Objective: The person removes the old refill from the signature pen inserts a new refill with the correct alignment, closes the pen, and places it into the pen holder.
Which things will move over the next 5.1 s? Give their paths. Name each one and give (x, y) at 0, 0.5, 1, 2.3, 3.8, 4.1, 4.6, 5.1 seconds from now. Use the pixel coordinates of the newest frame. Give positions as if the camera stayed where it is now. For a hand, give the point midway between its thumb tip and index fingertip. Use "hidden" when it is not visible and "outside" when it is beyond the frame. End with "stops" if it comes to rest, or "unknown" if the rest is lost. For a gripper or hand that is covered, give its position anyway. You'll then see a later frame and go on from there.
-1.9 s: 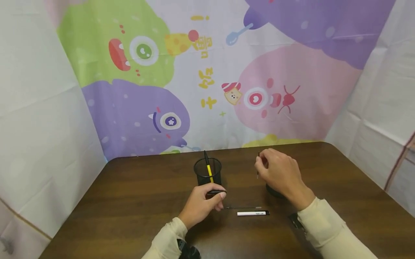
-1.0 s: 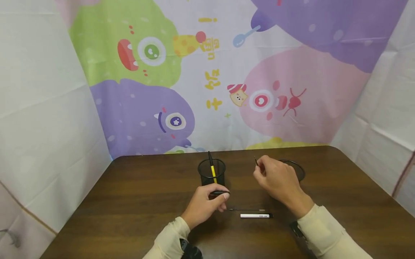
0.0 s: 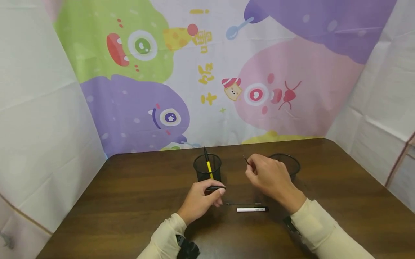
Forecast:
thin pen refill: (248, 162) (246, 163) (244, 163) (237, 174) (235, 190) (234, 190) (234, 191) (231, 191)
right hand: (247, 164) (245, 166) (245, 168) (236, 176) (233, 190) (233, 190) (232, 191) (229, 190)

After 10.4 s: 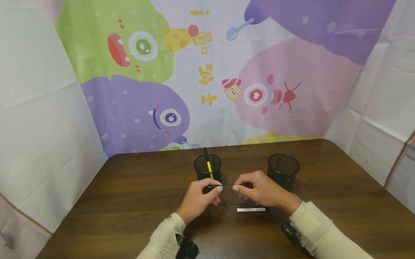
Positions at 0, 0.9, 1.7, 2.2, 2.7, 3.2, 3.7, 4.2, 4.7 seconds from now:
right hand: (231, 188) (230, 188) (229, 190) (230, 190) (228, 189) (230, 191) (234, 193) (238, 197) (244, 203)

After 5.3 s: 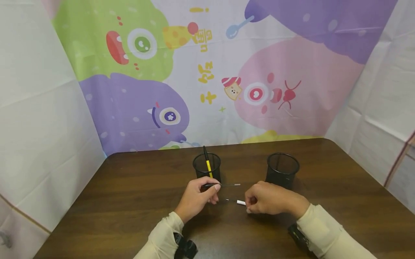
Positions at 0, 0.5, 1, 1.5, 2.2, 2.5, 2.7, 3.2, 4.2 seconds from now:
white pen barrel: (243, 204) (244, 203) (245, 203) (247, 203) (248, 206) (248, 206) (247, 206) (245, 203) (244, 195)
right hand: (245, 207) (247, 209) (247, 206) (247, 202) (250, 203) (251, 204) (251, 203) (249, 201) (246, 194)

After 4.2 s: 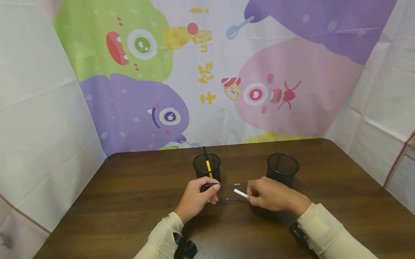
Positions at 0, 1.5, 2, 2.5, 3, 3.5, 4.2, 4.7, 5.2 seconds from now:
white pen barrel: (244, 195) (248, 184) (249, 182) (251, 181) (251, 182) (250, 184) (249, 182) (247, 182) (245, 183)
right hand: (245, 194) (245, 183) (247, 181) (247, 181) (248, 182) (248, 183) (245, 183) (244, 182) (241, 184)

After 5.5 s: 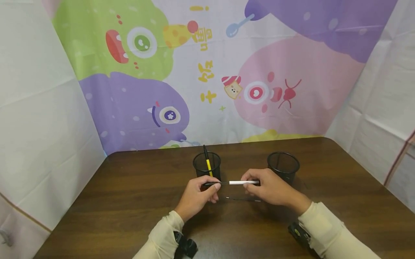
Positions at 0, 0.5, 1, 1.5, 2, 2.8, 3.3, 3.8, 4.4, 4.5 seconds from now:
white pen barrel: (244, 182) (243, 183) (241, 184) (240, 185) stops
right hand: (240, 183) (239, 183) (237, 185) (235, 186) (235, 185) (232, 186) stops

